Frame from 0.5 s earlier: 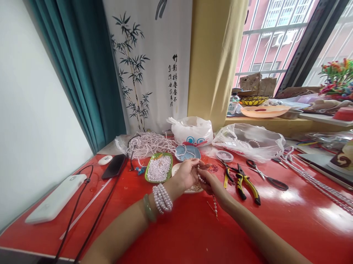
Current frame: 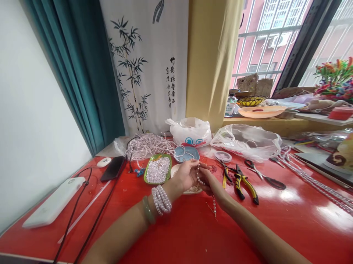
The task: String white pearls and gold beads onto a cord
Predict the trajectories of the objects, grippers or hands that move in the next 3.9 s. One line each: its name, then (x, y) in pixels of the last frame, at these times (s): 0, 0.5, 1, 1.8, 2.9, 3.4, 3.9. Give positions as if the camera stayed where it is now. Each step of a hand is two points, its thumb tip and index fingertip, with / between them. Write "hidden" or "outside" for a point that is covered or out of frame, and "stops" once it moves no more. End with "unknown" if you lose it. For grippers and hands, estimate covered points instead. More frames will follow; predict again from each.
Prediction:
pearl and gold bead strand on cord: (206, 186) (214, 180) (211, 188) (198, 177) (193, 189) (187, 193) (187, 196)
left hand: (199, 163)/(198, 163) (196, 157)/(196, 156) (208, 166)/(208, 168) (182, 182)/(183, 184) (175, 193)/(179, 196) (161, 163)/(162, 165) (180, 158)/(182, 160)
right hand: (199, 167)/(205, 182) (204, 164)/(206, 176) (209, 162)/(206, 164) (229, 163)/(230, 163) (217, 159)/(219, 168) (210, 154)/(212, 163) (214, 159)/(215, 165)

